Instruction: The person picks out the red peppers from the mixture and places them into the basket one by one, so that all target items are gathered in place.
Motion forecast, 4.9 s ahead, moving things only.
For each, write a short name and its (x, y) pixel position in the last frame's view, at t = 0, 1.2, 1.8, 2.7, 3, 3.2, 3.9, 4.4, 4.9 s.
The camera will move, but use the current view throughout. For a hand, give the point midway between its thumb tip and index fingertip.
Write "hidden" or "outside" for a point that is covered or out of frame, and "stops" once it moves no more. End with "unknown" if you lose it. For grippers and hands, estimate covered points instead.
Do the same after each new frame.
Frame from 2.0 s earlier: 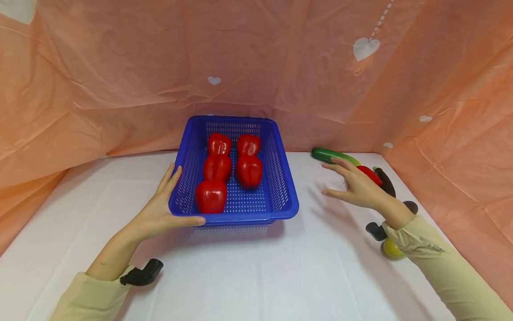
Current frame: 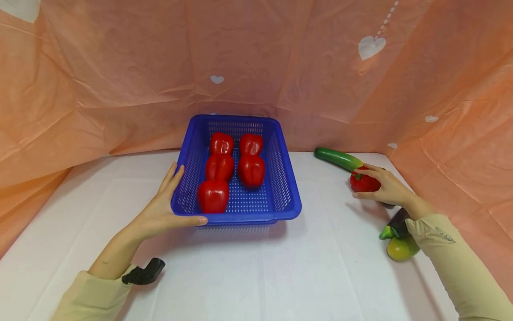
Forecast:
red bell pepper: (366, 182) (355, 191) (342, 187) (329, 176) (328, 171) (325, 167) (309, 159) (294, 161) (279, 172)
right hand: (354, 185) (350, 188) (337, 187) (326, 177) (324, 173) (322, 169) (306, 159) (290, 161) (268, 171)

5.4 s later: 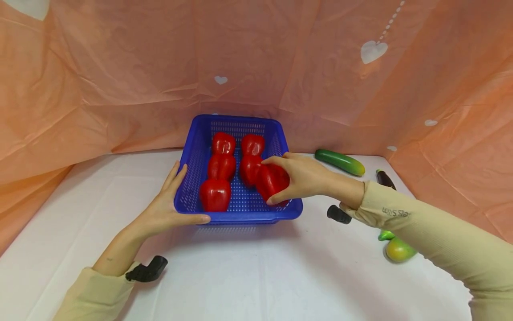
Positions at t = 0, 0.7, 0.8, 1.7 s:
red bell pepper: (273, 183) (261, 193) (260, 193) (256, 197)
right hand: (262, 184) (250, 193) (249, 194) (253, 189)

